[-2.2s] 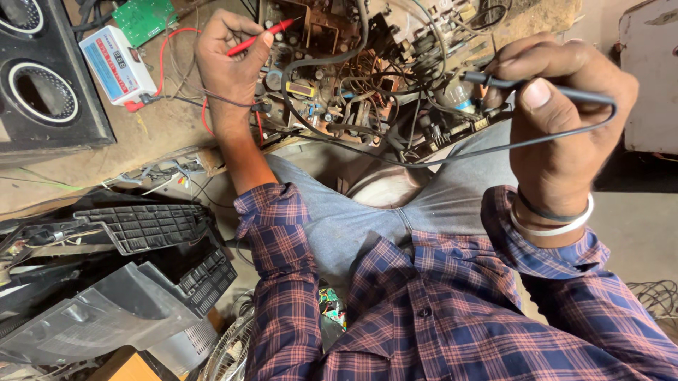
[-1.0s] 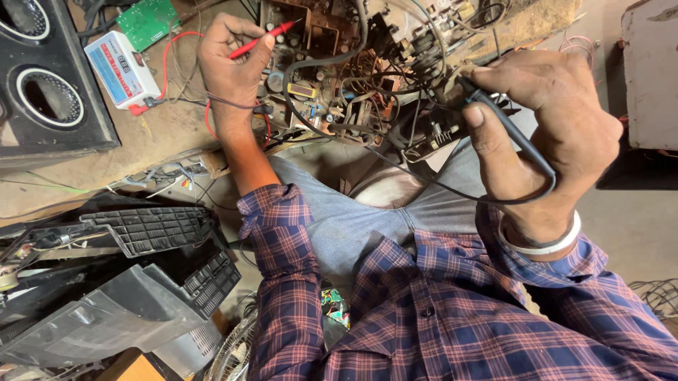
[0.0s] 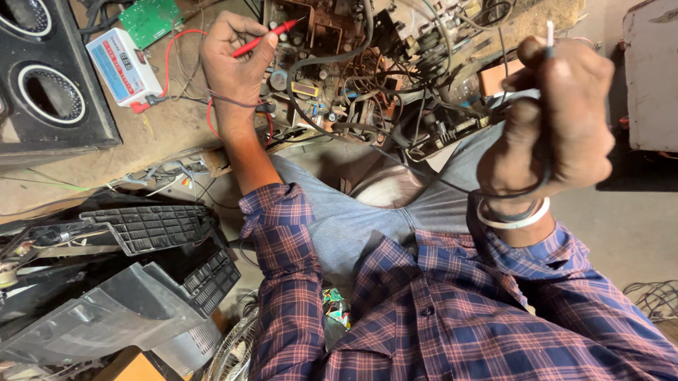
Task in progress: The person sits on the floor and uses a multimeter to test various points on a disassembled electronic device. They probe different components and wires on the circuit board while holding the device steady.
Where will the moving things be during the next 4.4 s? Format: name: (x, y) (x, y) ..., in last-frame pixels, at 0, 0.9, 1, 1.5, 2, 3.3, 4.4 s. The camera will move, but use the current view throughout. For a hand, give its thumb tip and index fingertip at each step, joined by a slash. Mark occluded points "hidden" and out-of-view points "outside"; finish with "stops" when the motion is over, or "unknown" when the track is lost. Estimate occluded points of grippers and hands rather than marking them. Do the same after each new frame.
black test probe: (548, 101) (551, 70) (550, 70) (562, 66) (585, 71) (549, 77) (604, 101)
right hand: (519, 101)/(550, 60) (478, 85)/(514, 80) (480, 86)/(511, 80) (481, 79)/(530, 78) (493, 83)/(548, 78) (494, 80)/(524, 86) (534, 93)/(586, 108)

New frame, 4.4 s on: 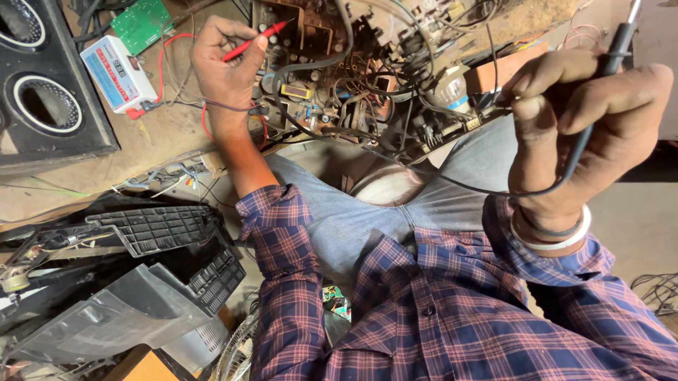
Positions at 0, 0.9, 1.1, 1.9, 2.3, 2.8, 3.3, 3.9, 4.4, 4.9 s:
black test probe: (599, 101) (596, 93) (554, 86) (493, 91) (533, 76) (507, 72) (517, 64) (498, 79) (516, 57) (530, 67)
right hand: (526, 93)/(580, 108) (509, 86)/(557, 87) (477, 91)/(521, 98) (471, 107)/(471, 89) (468, 85)/(505, 82) (451, 97)/(489, 86) (454, 87)/(484, 72) (452, 91)/(481, 85) (443, 106)/(508, 62) (459, 92)/(514, 77)

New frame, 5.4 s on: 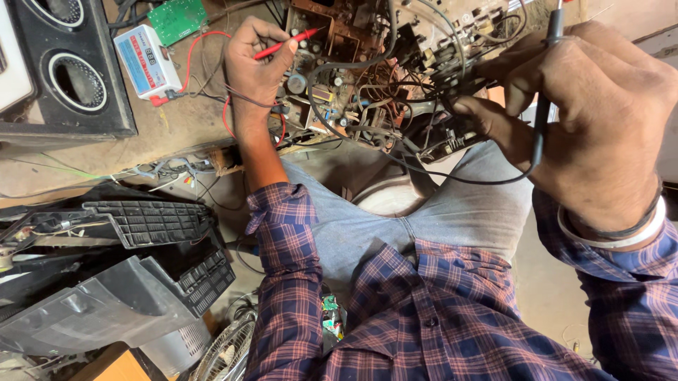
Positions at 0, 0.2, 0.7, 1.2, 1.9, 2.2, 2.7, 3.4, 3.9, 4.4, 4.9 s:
black test probe: (546, 90) (556, 84) (638, 123) (543, 118) (537, 115) (541, 120) (547, 119) (549, 119) (547, 115) stops
right hand: (477, 101)/(534, 108) (488, 97)/(541, 105) (595, 144)/(589, 93) (532, 114)/(536, 104) (520, 110)/(519, 101) (517, 106)/(523, 100) (517, 107)/(528, 100) (518, 98)/(530, 101) (519, 100)/(527, 99) stops

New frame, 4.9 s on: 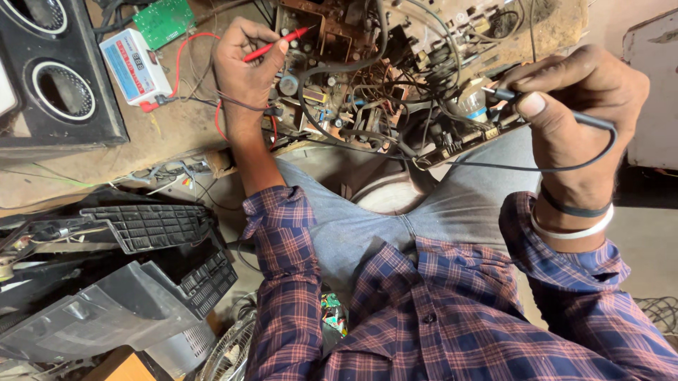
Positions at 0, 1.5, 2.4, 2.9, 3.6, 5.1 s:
red test probe: (275, 44) (246, 59) (232, 60) (229, 60) (226, 59) (235, 59)
black test probe: (551, 109) (520, 176) (509, 184) (506, 185) stops
left hand: (285, 41)/(272, 40) (265, 54)/(251, 52) (255, 56)/(240, 51) (254, 52)/(235, 54) (248, 52)/(237, 53) (257, 54)/(243, 49)
right hand: (521, 94)/(529, 91) (490, 160)/(510, 144) (481, 164)/(499, 156) (476, 164)/(496, 156) (476, 166)/(493, 154) (470, 162)/(493, 155)

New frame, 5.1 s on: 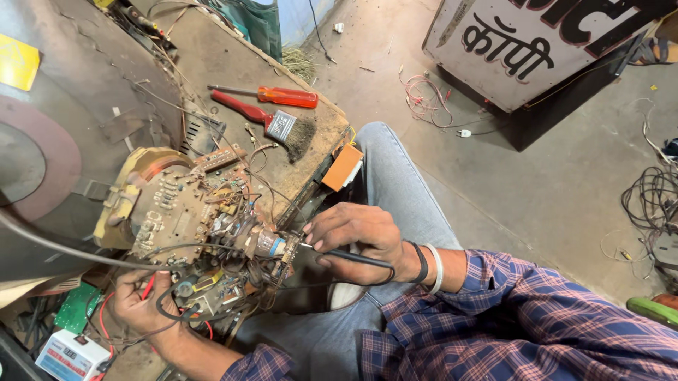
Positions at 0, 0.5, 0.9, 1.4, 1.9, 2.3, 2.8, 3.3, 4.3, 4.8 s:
black test probe: (352, 256) (347, 264) (348, 259) (347, 264) (353, 249) (345, 240) (349, 233) (346, 238) stops
right hand: (321, 256)/(324, 245) (315, 260)/(316, 250) (314, 262)/(315, 252) (315, 259)/(318, 250) (324, 243)/(324, 231) (306, 245)/(305, 224) (310, 239)/(308, 229) (307, 242)/(310, 228) (307, 240)/(312, 230) (312, 239)/(317, 227)

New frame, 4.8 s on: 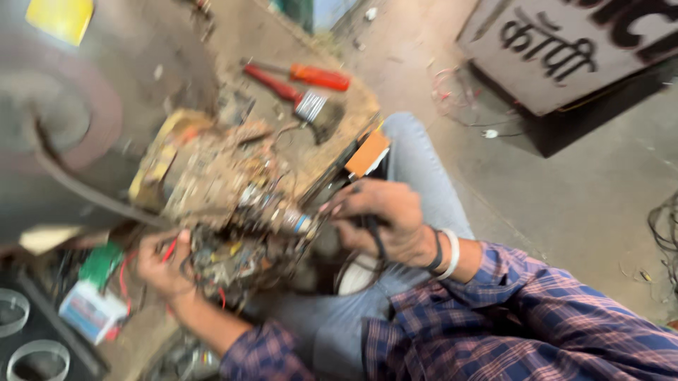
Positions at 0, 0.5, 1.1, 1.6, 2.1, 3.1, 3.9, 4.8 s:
red test probe: (172, 249) (183, 235) stops
black test probe: (371, 224) (396, 210) (388, 254) (383, 251) (375, 254) (379, 251) (381, 264) (376, 264)
left hand: (185, 231)/(174, 233) (187, 228)/(177, 234) (190, 225)/(177, 232) (189, 225)/(177, 232) (190, 227)/(177, 234) (193, 222)/(183, 228) stops
right hand: (335, 220)/(342, 209) (421, 246)/(379, 186) (362, 248)/(369, 227) (359, 244)/(369, 226) (354, 246)/(359, 232) (353, 239)/(361, 227) (354, 255)/(357, 238) (351, 257)/(355, 239)

